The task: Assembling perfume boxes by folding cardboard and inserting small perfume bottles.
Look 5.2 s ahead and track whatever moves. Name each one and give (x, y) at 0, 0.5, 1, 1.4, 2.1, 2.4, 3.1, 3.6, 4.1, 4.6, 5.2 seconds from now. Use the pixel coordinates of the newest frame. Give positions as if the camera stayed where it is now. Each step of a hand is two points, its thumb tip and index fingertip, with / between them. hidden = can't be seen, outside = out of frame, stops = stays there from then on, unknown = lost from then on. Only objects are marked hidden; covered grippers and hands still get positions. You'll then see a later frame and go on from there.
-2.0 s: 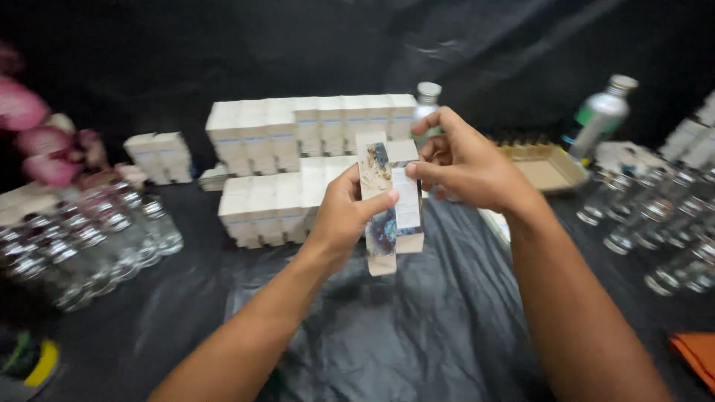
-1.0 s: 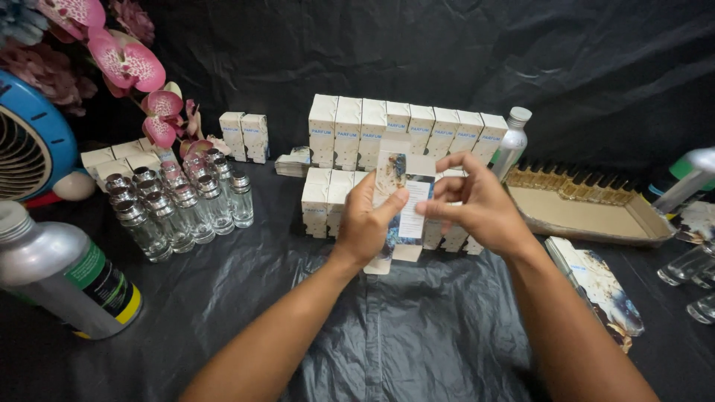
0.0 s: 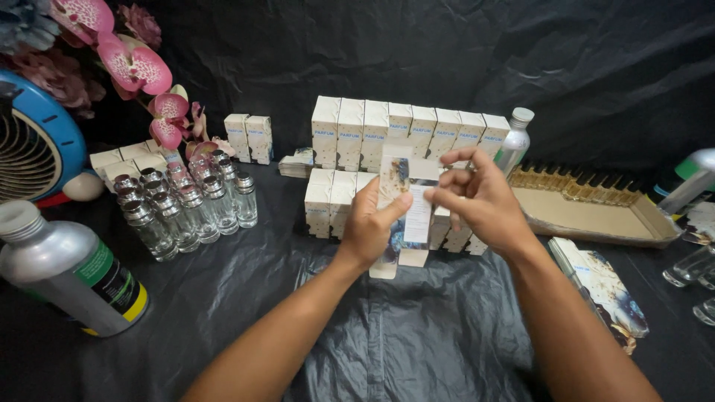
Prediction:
printed perfume carton: (404, 211) (407, 206) (417, 244) (409, 211) (408, 206) (409, 212) (410, 214) (406, 213) (398, 205) (400, 211) (412, 212)
left hand: (415, 194)/(418, 190) (399, 171)/(362, 154) (412, 259)/(414, 232) (414, 222)/(408, 193) (409, 187)/(402, 207) (418, 191)/(407, 209) (422, 194)/(409, 215) (410, 194)/(403, 213) (398, 179)/(390, 203) (403, 189)/(395, 207) (427, 214)/(411, 192)
right hand: (430, 198)/(442, 162) (423, 223)/(428, 180) (422, 227)/(430, 184) (420, 194)/(432, 187) (418, 202)/(426, 203) (424, 191)/(432, 194) (429, 183)/(434, 190) (422, 199)/(422, 204) (406, 234)/(414, 228) (413, 224)/(417, 217) (435, 186)/(429, 183)

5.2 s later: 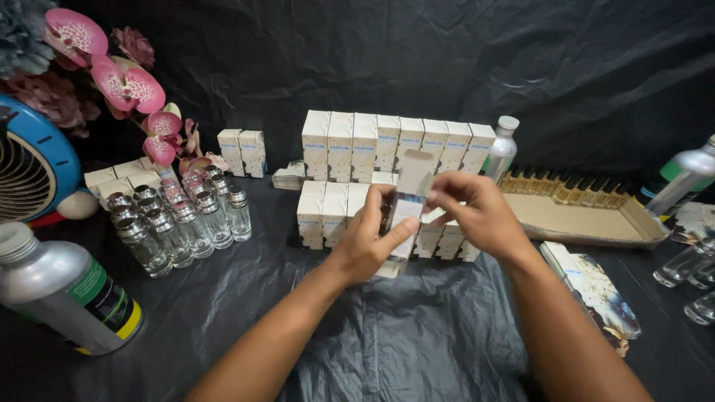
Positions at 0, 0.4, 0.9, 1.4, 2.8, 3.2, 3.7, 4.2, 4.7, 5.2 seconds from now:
printed perfume carton: (404, 220) (413, 232) (400, 242) (402, 246) (403, 248) (403, 248) (403, 248) (403, 249) (405, 249) (405, 240)
left hand: (418, 221)/(403, 201) (426, 242)/(407, 216) (416, 256)/(398, 223) (416, 265)/(389, 212) (418, 268)/(390, 215) (419, 268)/(391, 214) (418, 267)/(391, 214) (420, 267)/(392, 213) (419, 269)/(391, 218) (406, 246)/(386, 192)
right hand: (426, 194)/(420, 191) (445, 152)/(426, 165) (398, 186)/(397, 187) (405, 189)/(401, 188) (412, 193)/(402, 187) (417, 193)/(404, 188) (415, 191)/(404, 187) (414, 194)/(404, 189) (413, 203)/(404, 191) (417, 173)/(405, 167)

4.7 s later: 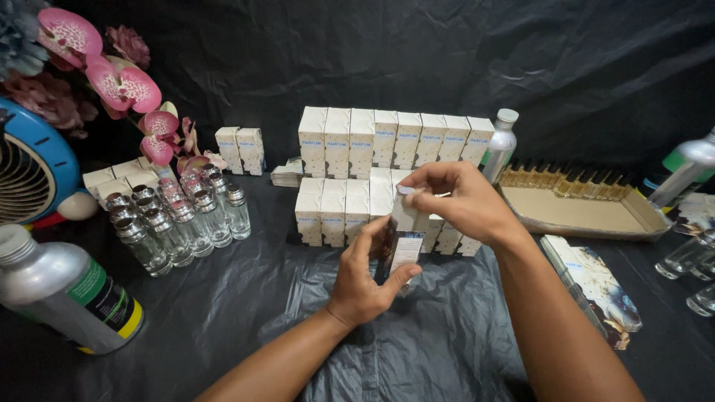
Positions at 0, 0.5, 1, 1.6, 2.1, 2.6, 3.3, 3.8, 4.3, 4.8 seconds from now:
printed perfume carton: (403, 248) (403, 239) (402, 240) (396, 240) (396, 241) (395, 224) (476, 232) (536, 245) (536, 231) (543, 233)
small amber perfume bottle with black cap: hidden hidden hidden hidden hidden hidden hidden (578, 184) (562, 185) (566, 187)
left hand: (418, 268)/(389, 216) (403, 245)/(383, 191) (406, 242)/(403, 199) (398, 238)/(376, 197) (401, 235)/(393, 197) (387, 220)/(362, 196) (481, 264)/(468, 227) (540, 261)/(523, 233) (539, 246)/(527, 218) (547, 251)/(536, 221)
right hand: (411, 201)/(401, 189) (414, 170)/(402, 165) (406, 204)/(397, 180) (401, 203)/(398, 197) (396, 211)/(397, 207) (405, 231)/(402, 180) (479, 244)/(492, 180) (583, 177)/(584, 174) (575, 180)/(565, 167) (572, 180)/(571, 177)

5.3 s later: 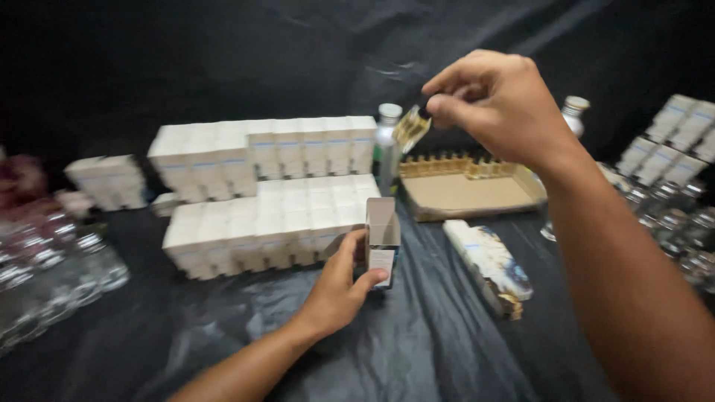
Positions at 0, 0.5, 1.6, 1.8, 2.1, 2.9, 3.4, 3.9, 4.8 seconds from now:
printed perfume carton: (381, 254) (288, 285) (275, 286) stops
small amber perfume bottle with black cap: (412, 127) (276, 261) hidden hidden hidden hidden hidden hidden hidden
left hand: (382, 270)/(375, 235) (299, 293)/(283, 257) (284, 294)/(261, 256) (284, 294)/(265, 256) (287, 295)/(285, 261) (287, 298)/(288, 264) stops
right hand: (427, 106)/(427, 95) (274, 248)/(270, 243) (285, 256)/(279, 248) (274, 270)/(274, 250) (298, 252)/(288, 215) (266, 240)/(268, 235) stops

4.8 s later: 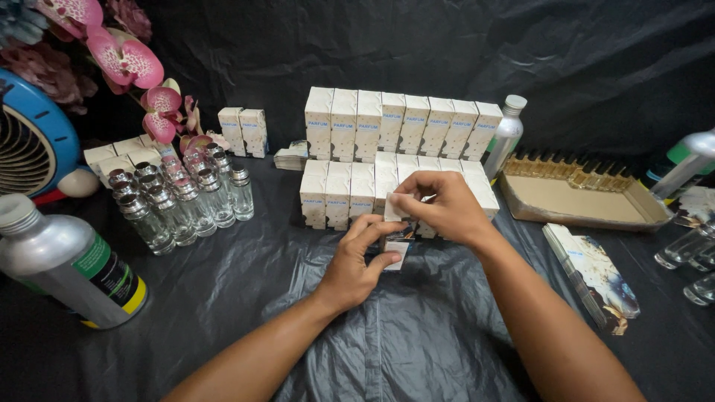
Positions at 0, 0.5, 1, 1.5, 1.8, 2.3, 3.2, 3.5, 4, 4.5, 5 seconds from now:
printed perfume carton: (395, 242) (396, 242) (396, 243) (396, 243) (396, 243) (395, 243) (398, 245) (399, 248) (406, 240) (405, 140) (390, 138)
left hand: (399, 253)/(406, 224) (399, 253)/(405, 225) (400, 251)/(406, 223) (399, 253)/(406, 224) (399, 253)/(405, 225) (401, 253)/(402, 223) (394, 247)/(382, 225) (410, 271)/(386, 231) (400, 250)/(384, 203) (378, 144)/(384, 122) (384, 131)/(390, 107)
right hand: (395, 197)/(393, 194) (399, 196)/(395, 195) (404, 195)/(396, 194) (405, 197)/(396, 196) (394, 199)/(392, 197) (403, 216)/(398, 204) (410, 257)/(390, 235) (417, 261)/(411, 237) (411, 242)/(406, 219) (414, 139)/(411, 114) (399, 131)/(394, 113)

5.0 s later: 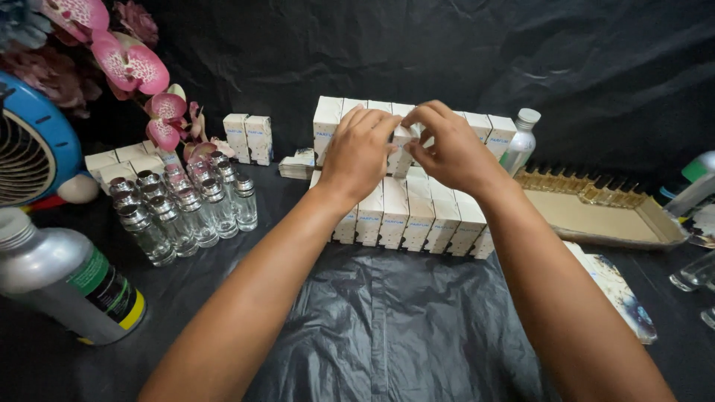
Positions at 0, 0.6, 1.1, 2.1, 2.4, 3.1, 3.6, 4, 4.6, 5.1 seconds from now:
printed perfume carton: (401, 152) (401, 149) (401, 132) stops
printed perfume carton: (620, 294) (620, 294) (616, 297) (610, 301) (617, 295) (565, 240) (436, 227) (409, 215) stops
left hand: (394, 144)/(401, 119) (388, 138)/(397, 124) (465, 157)/(462, 151) (577, 287)/(578, 290) (594, 278)/(596, 275) (605, 230)/(568, 214) (454, 204)/(437, 198) (419, 186)/(420, 183) stops
right hand: (411, 145)/(406, 127) (415, 152)/(401, 124) (474, 160)/(465, 154) (601, 298)/(623, 291) (613, 287)/(627, 289) (560, 256)/(562, 204) (452, 193)/(465, 154) (423, 248)/(425, 206) (417, 243)/(422, 200) (425, 242)/(425, 200)

